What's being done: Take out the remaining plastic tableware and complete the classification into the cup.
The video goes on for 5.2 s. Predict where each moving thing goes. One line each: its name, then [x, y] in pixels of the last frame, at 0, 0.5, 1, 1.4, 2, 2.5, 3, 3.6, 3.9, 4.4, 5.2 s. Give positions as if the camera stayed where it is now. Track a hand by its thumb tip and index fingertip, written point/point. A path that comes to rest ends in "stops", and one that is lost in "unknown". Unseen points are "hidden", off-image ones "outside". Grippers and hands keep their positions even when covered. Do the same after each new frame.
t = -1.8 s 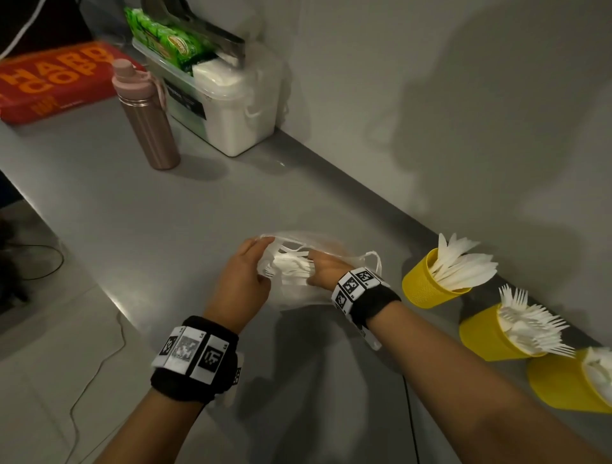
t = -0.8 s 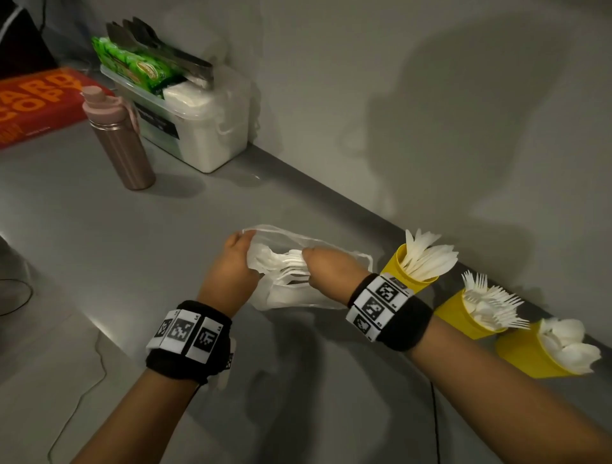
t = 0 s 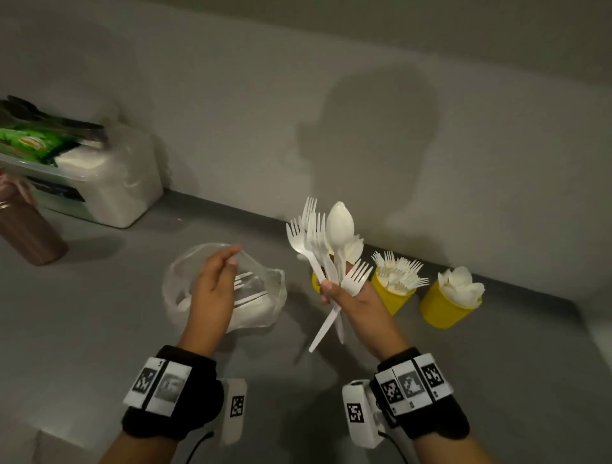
bunch of white plastic cutlery, mostly forks and spoons: [330, 258] [404, 289] [474, 327] [503, 336] [557, 354] [566, 348] [523, 333] [510, 328] [512, 324] [509, 326] [583, 349]
small white plastic spoon: hidden [342, 322] [327, 316] [332, 316] [466, 271] [479, 283] hidden hidden hidden hidden hidden
left hand: [234, 259]/[241, 245] [350, 290]/[356, 272] [322, 315]/[331, 305] [322, 314]/[321, 314] [457, 279]/[460, 276] [475, 283]/[464, 272] [509, 324]/[519, 320] [498, 332]/[495, 322] [501, 325]/[505, 333] [497, 320]/[503, 327] [494, 245]/[489, 244]
right hand: [325, 281]/[322, 287] [390, 308]/[386, 297] [436, 336]/[444, 316] [465, 333]/[476, 346] [516, 346]/[522, 363] [526, 341]/[538, 359] [488, 334]/[505, 351] [520, 334]/[474, 319] [524, 331]/[479, 328] [501, 329]/[476, 322] [553, 343]/[544, 350]

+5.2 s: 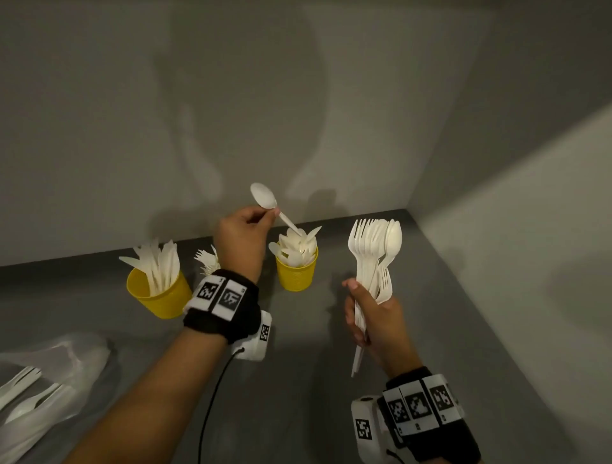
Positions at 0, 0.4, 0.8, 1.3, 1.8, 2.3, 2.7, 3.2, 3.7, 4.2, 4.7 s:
bunch of white plastic cutlery, mostly forks and spoons: [371, 276] [368, 265] [334, 270] [297, 282] [291, 283] [293, 279] [310, 278] [305, 274] [285, 278] [275, 293] [267, 304]
white plastic spoon: [274, 208] [293, 242] hidden hidden hidden hidden hidden hidden hidden hidden hidden
small bunch of white plastic forks: hidden hidden hidden hidden [241, 266] [237, 265] [169, 244] [216, 251] hidden hidden hidden
small bunch of white plastic spoons: hidden hidden hidden hidden hidden hidden hidden hidden hidden [237, 277] [259, 284]
left hand: [275, 206]/[274, 205] [284, 244]/[281, 238] [318, 274]/[324, 267] [290, 274]/[285, 278] [250, 271]/[254, 265] [251, 269]/[253, 269] [184, 247]/[183, 240] [224, 254]/[218, 255] [241, 264]/[244, 255] [241, 279]/[243, 271] [265, 301]/[276, 286]
right hand: [350, 281]/[344, 293] [349, 270]/[355, 300] [315, 281]/[319, 301] [275, 304]/[276, 321] [265, 290]/[262, 306] [263, 289]/[261, 292] [287, 281]/[282, 287] [283, 281]/[280, 287] [262, 286]/[262, 286] [258, 296]/[236, 311] [254, 303]/[229, 331]

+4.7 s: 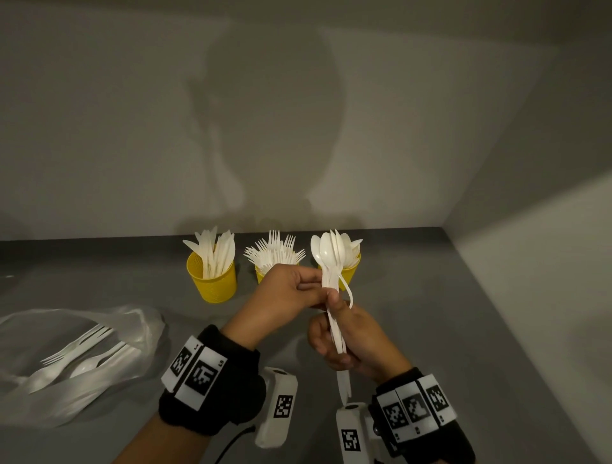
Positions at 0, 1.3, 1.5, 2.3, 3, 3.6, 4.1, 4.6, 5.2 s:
bunch of white plastic cutlery, mostly forks and spoons: [335, 292] [347, 298] [354, 299] [361, 310] [429, 300] [409, 289] [401, 286] [304, 301] [264, 292]
small bunch of white plastic spoons: [329, 273] [325, 259] [332, 260] [315, 255] [341, 214] [349, 242] hidden hidden hidden
white plastic knife: hidden hidden hidden hidden [426, 286] [410, 276] [406, 275] hidden hidden
left hand: [333, 289]/[341, 277] [327, 275]/[341, 263] [337, 278]/[346, 260] [321, 266]/[331, 261] [340, 219]/[340, 228] [340, 244]/[333, 246] [334, 247]/[328, 227] [288, 297]/[296, 293] [258, 291]/[261, 288]
right hand: [334, 286]/[294, 313] [345, 285]/[315, 306] [347, 277]/[327, 302] [346, 282]/[328, 304] [413, 282]/[416, 306] [396, 294]/[389, 280] [394, 283]/[381, 274] [310, 296]/[303, 300] [263, 290]/[267, 293]

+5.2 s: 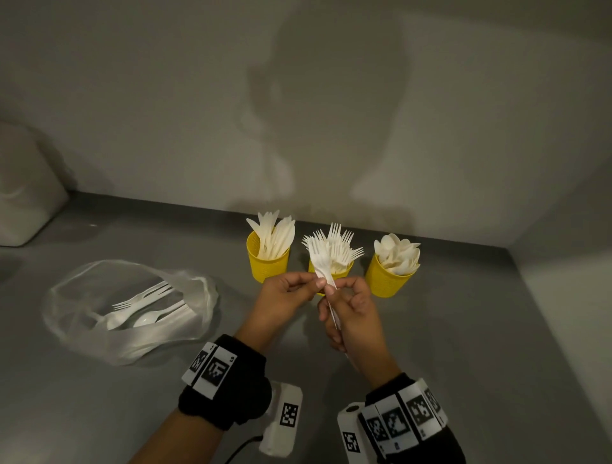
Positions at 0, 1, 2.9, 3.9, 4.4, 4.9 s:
clear plastic bag: [129, 311] [129, 311] [129, 311] [165, 319] [155, 329] [161, 345]
bunch of white plastic cutlery, mostly forks and spoons: [329, 285] [367, 247] hidden hidden hidden hidden
bunch of white plastic cutlery, mostly knives: [145, 307] [145, 307] hidden [203, 309] [240, 283] [241, 279]
white plastic knife: hidden hidden hidden hidden [137, 353] [127, 386]
left hand: [323, 282]/[327, 281] [272, 247]/[262, 236] unknown
right hand: [329, 283]/[332, 287] [370, 242]/[369, 243] unknown

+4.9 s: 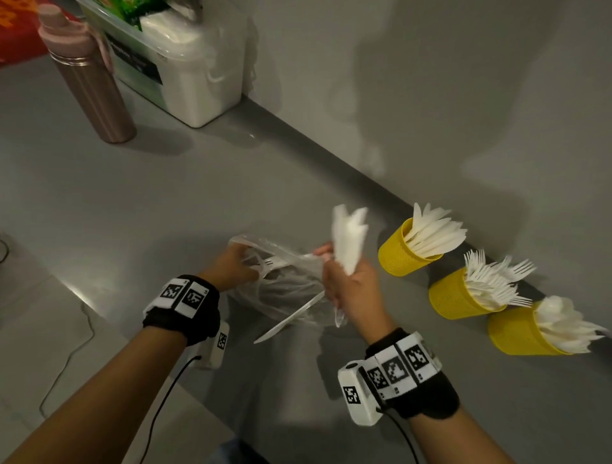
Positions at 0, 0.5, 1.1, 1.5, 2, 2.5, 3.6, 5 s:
clear plastic bag: [285, 279] [285, 273] [286, 299] [277, 299] [282, 293] [294, 271] [258, 257] [258, 257]
bunch of white plastic cutlery, mostly knives: [348, 249] [289, 305] [282, 274] [280, 270] [296, 262] [393, 223] [543, 370] [519, 346]
white plastic knife: [290, 318] [262, 326] hidden hidden hidden hidden hidden hidden
white plastic fork: hidden hidden hidden hidden hidden [370, 233] [587, 397] hidden
white plastic spoon: hidden hidden hidden hidden hidden hidden outside [598, 358]
left hand: [263, 275]/[259, 254] [239, 280]/[250, 258] [238, 282]/[253, 254] [238, 288]/[255, 261] [245, 285]/[249, 264] [267, 266]/[258, 243] [585, 397]/[605, 396] [606, 381]/[606, 377]
right hand: [322, 258]/[316, 256] [292, 313]/[283, 304] [282, 294]/[282, 288] [288, 285]/[285, 275] [303, 281]/[304, 275] [373, 226]/[371, 226] [600, 396]/[574, 390] [565, 368]/[572, 364]

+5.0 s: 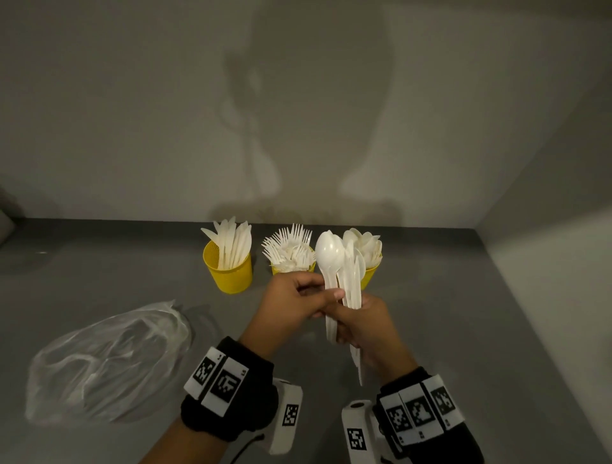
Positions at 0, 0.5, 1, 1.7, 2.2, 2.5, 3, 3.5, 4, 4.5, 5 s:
bunch of white plastic cutlery, mostly knives: [348, 285] [328, 291] [364, 290] [433, 281] [413, 280] [394, 274] [352, 255] [323, 256] [286, 257] [267, 247] [279, 244]
white plastic spoon: [330, 276] [299, 276] [316, 255] [356, 249] hidden hidden hidden hidden hidden hidden hidden
white plastic spoon: hidden hidden hidden hidden hidden hidden hidden [340, 256] [325, 274] [361, 233] [368, 245]
left hand: [338, 290]/[340, 286] [301, 283]/[312, 276] [326, 267]/[330, 258] [356, 259]/[352, 261] [353, 281]/[361, 281] [355, 347]/[360, 313] [336, 297]/[348, 278] [302, 282]/[318, 292] [283, 285]/[293, 295] [263, 270]/[272, 283] [272, 275]/[287, 275]
right hand: [320, 297]/[319, 292] [294, 301]/[296, 290] [331, 292]/[330, 293] [401, 279]/[400, 282] [371, 288]/[401, 301] [355, 272]/[367, 291] [327, 262]/[319, 254] [316, 274]/[321, 277] [330, 275]/[329, 274] [358, 235]/[361, 235] [360, 238]/[361, 239]

